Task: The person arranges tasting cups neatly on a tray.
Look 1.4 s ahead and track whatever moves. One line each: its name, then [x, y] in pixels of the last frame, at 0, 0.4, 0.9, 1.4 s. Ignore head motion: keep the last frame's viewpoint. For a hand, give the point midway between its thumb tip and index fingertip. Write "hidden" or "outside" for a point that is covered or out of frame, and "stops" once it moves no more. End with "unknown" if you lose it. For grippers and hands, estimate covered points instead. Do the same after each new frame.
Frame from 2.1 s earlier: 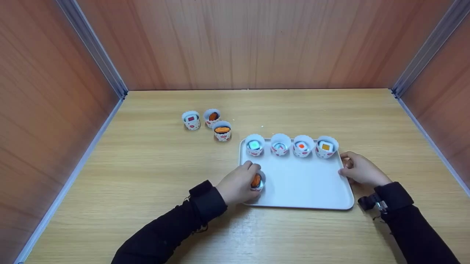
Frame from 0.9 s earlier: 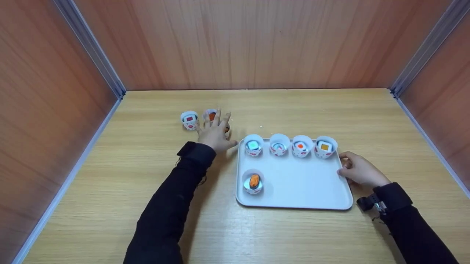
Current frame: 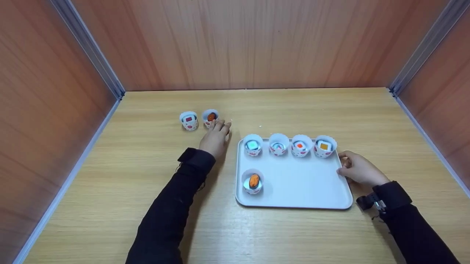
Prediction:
paper cup with long orange seaweed-wrapped sushi: [220, 132] [220, 132] [220, 135] [232, 141]
left hand: [223, 131] [222, 134] [221, 137] [235, 141]
right hand: [334, 164] [334, 164] [335, 158] [319, 147]

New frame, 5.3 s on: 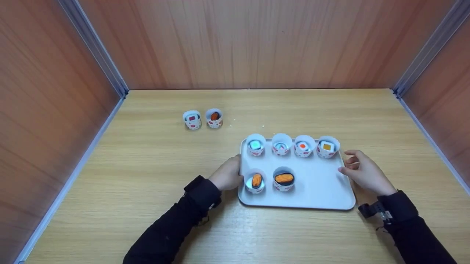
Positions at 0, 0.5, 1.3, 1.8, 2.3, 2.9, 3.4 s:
left hand: [241, 168] [241, 167] [211, 125] [197, 120] [193, 119] [189, 120] [190, 125]
right hand: [338, 161] [339, 171] stops

